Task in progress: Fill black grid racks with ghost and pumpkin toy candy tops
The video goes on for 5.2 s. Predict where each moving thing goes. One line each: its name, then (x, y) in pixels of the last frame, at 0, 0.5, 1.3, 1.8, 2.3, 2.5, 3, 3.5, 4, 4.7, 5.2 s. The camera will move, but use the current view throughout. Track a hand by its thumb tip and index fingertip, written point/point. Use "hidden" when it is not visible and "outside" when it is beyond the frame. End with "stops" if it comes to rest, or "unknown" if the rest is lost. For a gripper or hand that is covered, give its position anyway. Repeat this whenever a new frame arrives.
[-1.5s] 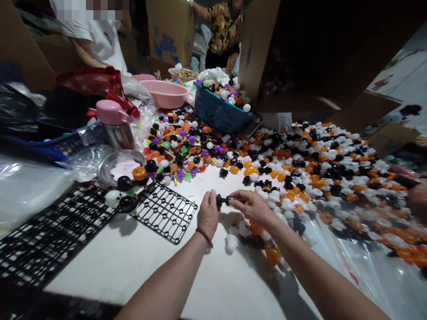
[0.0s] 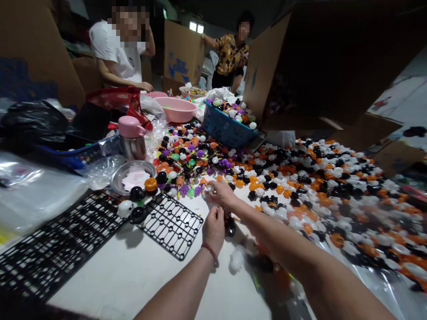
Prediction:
black candy top toy: hidden hidden (226, 210) (228, 214) (226, 218) (228, 228) stops
white ghost toy with red collar: hidden hidden hidden hidden hidden hidden (226, 181) (229, 210) (225, 210) (228, 211) (228, 216)
left hand: (221, 207)/(224, 216) (221, 205)/(224, 207) (223, 204)/(226, 208) (224, 205)/(227, 212) unknown
right hand: (209, 190)/(210, 185) (226, 192)/(225, 187) (237, 219)/(230, 209) (238, 219)/(239, 219) (233, 213)/(236, 219) (227, 199)/(230, 201) (226, 186)/(225, 178) (228, 215)/(224, 202) (234, 219)/(233, 223) (236, 218)/(232, 213) (234, 220)/(236, 222)

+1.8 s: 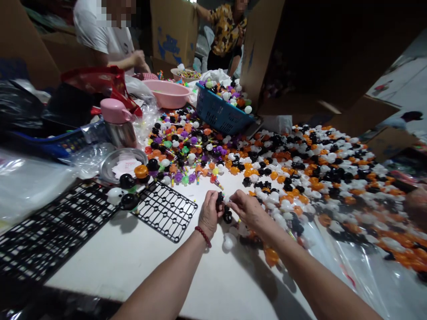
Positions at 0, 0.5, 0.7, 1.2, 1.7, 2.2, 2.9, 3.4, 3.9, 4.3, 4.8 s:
black candy top toy: (220, 199) (219, 203) (221, 213) stops
white ghost toy with red collar: hidden hidden hidden (219, 168) (221, 196) (218, 195) (220, 196) (220, 201) (232, 202) (222, 201) (222, 201)
orange collar candy stick: hidden hidden hidden hidden hidden hidden hidden hidden (204, 171) (202, 170) (215, 183)
right hand: (229, 203)/(230, 203) (225, 198)/(228, 204) (220, 185)/(223, 187) (220, 173)/(219, 166) (220, 200)/(217, 188) (226, 204)/(225, 208) (228, 203)/(224, 198) (226, 205)/(228, 206) (235, 190)/(239, 196) (207, 174)/(207, 171) (211, 190)/(214, 188)

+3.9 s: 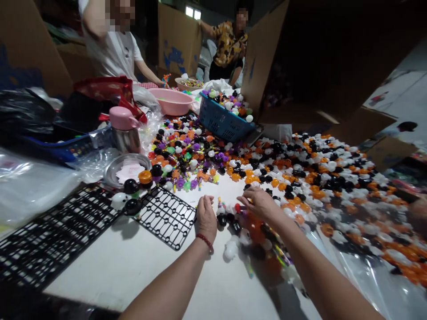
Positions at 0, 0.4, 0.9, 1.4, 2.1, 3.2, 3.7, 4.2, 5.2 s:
white ghost toy with red collar: (234, 209) (223, 208) (223, 208) (223, 208) (223, 208) hidden hidden hidden hidden
orange collar candy stick: (206, 177) (204, 176) (218, 190) (218, 202) hidden (239, 197) (239, 197) (239, 197) hidden
orange pumpkin toy with purple collar: hidden hidden hidden hidden (230, 177) (223, 201) (225, 206) (222, 206) (238, 201)
left hand: (207, 197)/(215, 200) (209, 197)/(215, 202) (208, 195)/(211, 194) (219, 201)/(218, 201) (218, 199)/(213, 195) (219, 198)/(220, 193) unknown
right hand: (236, 197)/(240, 203) (209, 180)/(208, 177) (213, 197)/(216, 194) (224, 204)/(214, 195) (226, 182)/(228, 182) (236, 203)/(240, 211) (229, 207)/(233, 213) (224, 207)/(227, 211) (226, 173)/(226, 180)

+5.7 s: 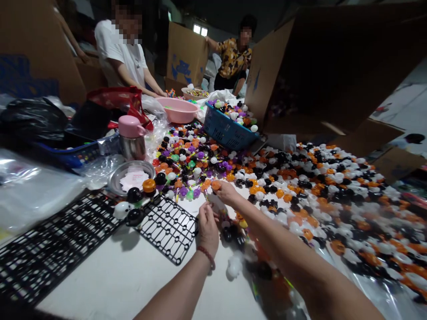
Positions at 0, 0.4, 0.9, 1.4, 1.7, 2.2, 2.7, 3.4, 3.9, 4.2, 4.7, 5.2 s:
black toy with orange collar: (216, 186) (217, 213) (218, 214) (220, 218) (221, 221) (223, 217) hidden hidden hidden hidden hidden hidden
orange pumpkin toy: hidden hidden hidden hidden hidden hidden hidden (222, 188) (245, 229) (254, 254) (277, 317) outside
left hand: (209, 206)/(213, 205) (210, 204)/(216, 207) (209, 203)/(217, 208) (211, 203)/(218, 212) (214, 205)/(221, 217) (212, 207)/(218, 212) (209, 206)/(212, 212) (212, 207)/(211, 201) (239, 217)/(241, 218) (255, 237)/(253, 241) (276, 287)/(260, 295) (287, 313)/outside
right hand: (215, 192)/(210, 190) (229, 215)/(230, 212) (232, 220)/(232, 222) (231, 222)/(233, 228) (229, 224)/(232, 234) (234, 215)/(235, 222) (203, 190)/(203, 187) (218, 194)/(219, 187) (253, 250)/(249, 222) (286, 288)/(278, 253) outside/(286, 319) outside

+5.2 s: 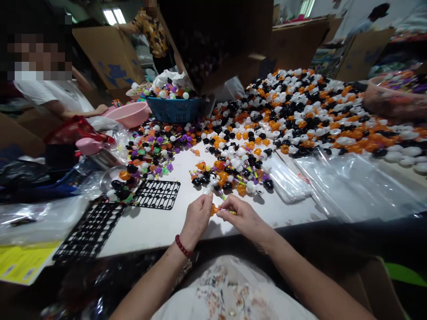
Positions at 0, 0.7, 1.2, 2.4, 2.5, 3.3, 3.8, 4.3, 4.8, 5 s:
black grid rack holding toys: (154, 195) (155, 197) (174, 210) (181, 215) (180, 215) (184, 208) (186, 204) (187, 203) (189, 205) (190, 208)
orange pumpkin toy: (213, 210) (193, 202) hidden (171, 195) (169, 196) (165, 204) (169, 200) (168, 203) stops
left hand: (213, 193)/(210, 210) (164, 211)/(163, 204) (185, 232)/(183, 219) (180, 248)/(182, 234) (173, 247)/(175, 233) (159, 228)/(160, 213) (162, 223)/(162, 210) (164, 221)/(161, 205) (172, 217)/(167, 195) (172, 218)/(167, 195)
right hand: (218, 212)/(222, 213) (201, 213)/(201, 210) unknown

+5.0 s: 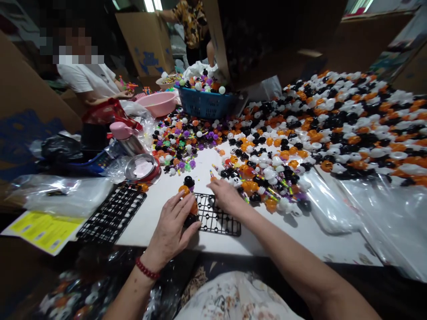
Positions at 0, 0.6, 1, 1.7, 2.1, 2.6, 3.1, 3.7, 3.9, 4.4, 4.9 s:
black ghost-face toy: (215, 185) (203, 178) (207, 187) (203, 195) (207, 195) (201, 195) stops
white ghost-face toy: (236, 182) (236, 182) (236, 182) (236, 182) (236, 182) (236, 182) (236, 182) (236, 182) (236, 182) (224, 174) (207, 182)
left hand: (196, 222)/(196, 198) (192, 221)/(192, 196) (195, 219)/(196, 196) (194, 220)/(196, 197) (194, 219)/(196, 196) (194, 219)/(196, 197) (194, 219)/(196, 196) (204, 207)/(206, 188) (202, 206)/(204, 194) (197, 207)/(202, 187) (193, 204)/(198, 184)
right hand: (214, 194)/(204, 190) (218, 185)/(216, 184) (216, 198)/(214, 199) (214, 204)/(212, 202) (213, 204)/(212, 204) (200, 204)/(198, 205) (202, 204)/(198, 204) (241, 196)/(244, 196) (243, 193)/(242, 195) (229, 187)/(227, 186) (202, 193)/(202, 191)

